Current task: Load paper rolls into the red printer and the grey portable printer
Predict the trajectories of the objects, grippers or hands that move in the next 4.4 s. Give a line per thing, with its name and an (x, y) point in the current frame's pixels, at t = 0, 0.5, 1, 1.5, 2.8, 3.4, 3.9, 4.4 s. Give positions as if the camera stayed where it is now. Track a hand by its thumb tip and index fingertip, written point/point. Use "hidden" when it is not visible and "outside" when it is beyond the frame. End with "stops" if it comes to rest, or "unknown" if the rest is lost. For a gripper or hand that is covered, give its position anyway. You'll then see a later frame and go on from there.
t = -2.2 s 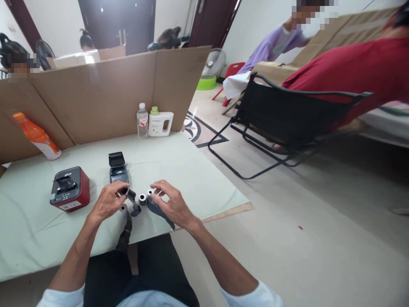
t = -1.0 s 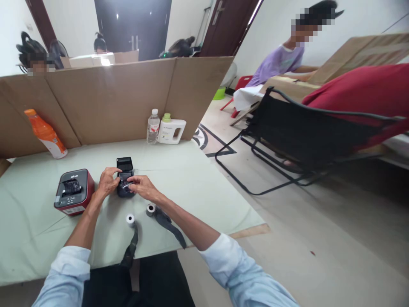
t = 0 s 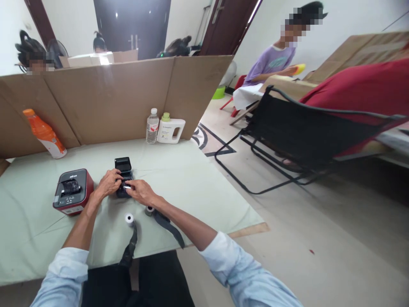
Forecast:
red and black printer: (73, 192) (73, 192) (73, 192) (73, 192) (73, 192) (73, 192) (82, 191) (116, 185)
grey portable printer: (123, 181) (123, 182) (124, 184) (125, 184) (153, 178) (156, 184) stops
left hand: (118, 181)/(123, 181) (118, 170)/(117, 159) (115, 188)/(122, 176) (121, 199)/(122, 179) (147, 191)/(152, 171) (56, 187)/(48, 182) (80, 193)/(76, 186) (116, 190)/(111, 179)
right hand: (128, 190)/(124, 189) (129, 196)/(126, 195) (129, 199)/(125, 195) (131, 195)/(128, 178) (159, 184)/(157, 176) (119, 192)/(119, 177) (86, 210)/(85, 197) unknown

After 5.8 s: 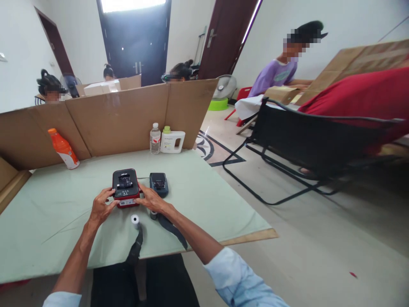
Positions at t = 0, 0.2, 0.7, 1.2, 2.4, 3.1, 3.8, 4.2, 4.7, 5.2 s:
thick white paper roll with black strip: (135, 221) (135, 221) (135, 221) (135, 221) (135, 221) hidden hidden hidden (143, 214) (143, 215)
small paper roll with black strip: hidden hidden hidden hidden (132, 172) (180, 212) (176, 210) (163, 215) (165, 217) (165, 219)
left hand: (118, 200)/(117, 191) (118, 199)/(117, 191) (118, 200)/(117, 192) (118, 202)/(117, 192) (126, 177)/(129, 176) (176, 207)/(177, 208) (160, 212)/(163, 207) (146, 217)/(151, 213) (145, 221)/(152, 207) (150, 222)/(153, 206)
right hand: (134, 200)/(131, 184) (134, 201)/(130, 184) (134, 201)/(130, 186) (135, 201)/(130, 189) (138, 170)/(136, 175) (195, 218)/(190, 222) (172, 211)/(168, 213) (158, 217)/(153, 214) (160, 223)/(157, 210) (158, 225)/(156, 212)

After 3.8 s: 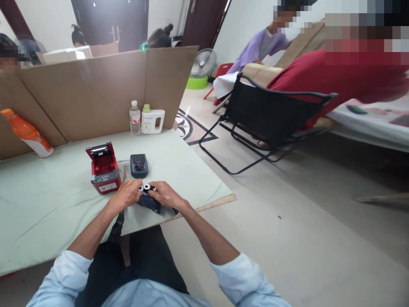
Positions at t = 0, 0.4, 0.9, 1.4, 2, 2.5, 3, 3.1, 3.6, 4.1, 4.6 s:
thick white paper roll with black strip: hidden hidden (122, 198) (122, 199) (115, 203) (100, 205) (99, 183) (100, 183) (100, 198) stops
wide-core paper roll with dark strip: hidden (128, 196) (128, 197) (128, 197) (122, 200) stops
white paper roll with dark strip: (146, 188) (135, 195) (135, 195) (135, 195) (128, 198) (127, 198) hidden hidden hidden hidden hidden
small paper roll with black strip: (153, 189) (142, 196) (144, 197) (144, 199) (136, 197) hidden hidden hidden hidden hidden hidden
left hand: (139, 193)/(141, 188) (125, 200)/(130, 196) (124, 204)/(131, 190) (128, 204)/(132, 189) (114, 208)/(120, 197) (99, 210)/(106, 203) (94, 189)/(99, 183) (95, 189)/(100, 183) (96, 208)/(106, 191) (102, 206)/(112, 185) (95, 206)/(100, 192)
right hand: (149, 191)/(146, 194) (137, 199)/(133, 196) (138, 204)/(136, 192) (136, 206)/(135, 194) (135, 203)/(132, 188) (121, 203)/(115, 193) (102, 183)/(101, 183) (102, 182)/(101, 183) (100, 196)/(100, 195) (101, 194)/(102, 194) (98, 195)/(101, 197)

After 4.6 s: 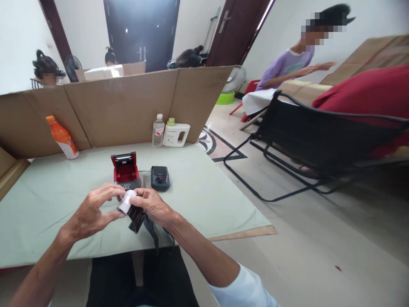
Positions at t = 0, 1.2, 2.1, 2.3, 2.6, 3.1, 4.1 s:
red and black printer: (127, 172) (127, 172) (127, 174) (127, 177) (126, 178) (126, 178) (92, 181)
thick white paper roll with black strip: (127, 202) (125, 173) (126, 176) (126, 176) hidden hidden hidden
left hand: (123, 211)/(129, 197) (120, 175)/(126, 172) (116, 164)/(113, 151) (117, 175)/(116, 162) (119, 193)/(118, 177) (120, 194)/(118, 180) (88, 197)/(84, 178)
right hand: (128, 199)/(127, 202) (126, 193)/(125, 189) (132, 197)/(126, 192) (132, 198)/(126, 192) (136, 189)/(133, 180) (134, 193)/(133, 177) (96, 201)/(98, 175)

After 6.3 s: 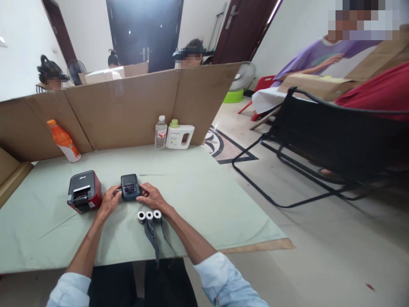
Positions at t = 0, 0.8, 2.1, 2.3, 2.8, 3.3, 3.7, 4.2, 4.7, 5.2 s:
thin paper roll with dark strip: hidden hidden hidden hidden hidden hidden (128, 182) (130, 178) (144, 176) (173, 220)
left hand: (121, 192)/(123, 185) (124, 183)/(121, 185) (122, 186)/(121, 185) (122, 185)/(121, 184) (123, 183)/(123, 175) (122, 174)/(122, 177) (123, 187)/(125, 175) (129, 177)/(131, 178) (139, 181)/(145, 179) (163, 214)/(168, 220)
right hand: (137, 199)/(135, 185) (136, 199)/(135, 184) (135, 199)/(135, 188) (135, 199)/(135, 187) (136, 199)/(136, 184) (134, 195)/(132, 179) (132, 185)/(130, 182) (131, 183)/(129, 178) (149, 177)/(146, 178) (177, 225)/(174, 225)

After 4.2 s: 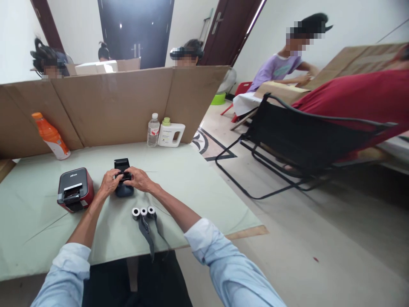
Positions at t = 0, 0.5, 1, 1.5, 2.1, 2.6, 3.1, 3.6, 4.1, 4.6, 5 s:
thin paper roll with dark strip: (124, 176) (139, 174) (166, 216) (159, 209) (157, 208) (157, 208) (158, 207) hidden hidden hidden hidden
wide-core paper roll with dark strip: (135, 213) (135, 213) (135, 213) (135, 213) (128, 214) (144, 213) (129, 216) stops
white paper roll with dark strip: (144, 212) (144, 212) (144, 212) (144, 212) (144, 212) (141, 208) (138, 203) (137, 201) (137, 198) (131, 202) (128, 202)
left hand: (123, 175)/(125, 176) (134, 178)/(139, 176) (157, 210)/(162, 216) (138, 203)/(147, 195) (125, 219)/(134, 212) (139, 215)/(150, 210) (132, 208)/(137, 200) (134, 207)/(134, 198) (135, 202)/(134, 196) (135, 204)/(137, 198) (135, 205)/(132, 197)
right hand: (124, 181)/(123, 175) (144, 175)/(141, 176) (170, 221)/(167, 221) (163, 224)/(160, 209) (159, 223)/(158, 212) (162, 221)/(161, 211) (157, 211)/(155, 203) (143, 212)/(143, 198) (142, 203)/(143, 197) (138, 206)/(134, 202) (138, 207)/(132, 204)

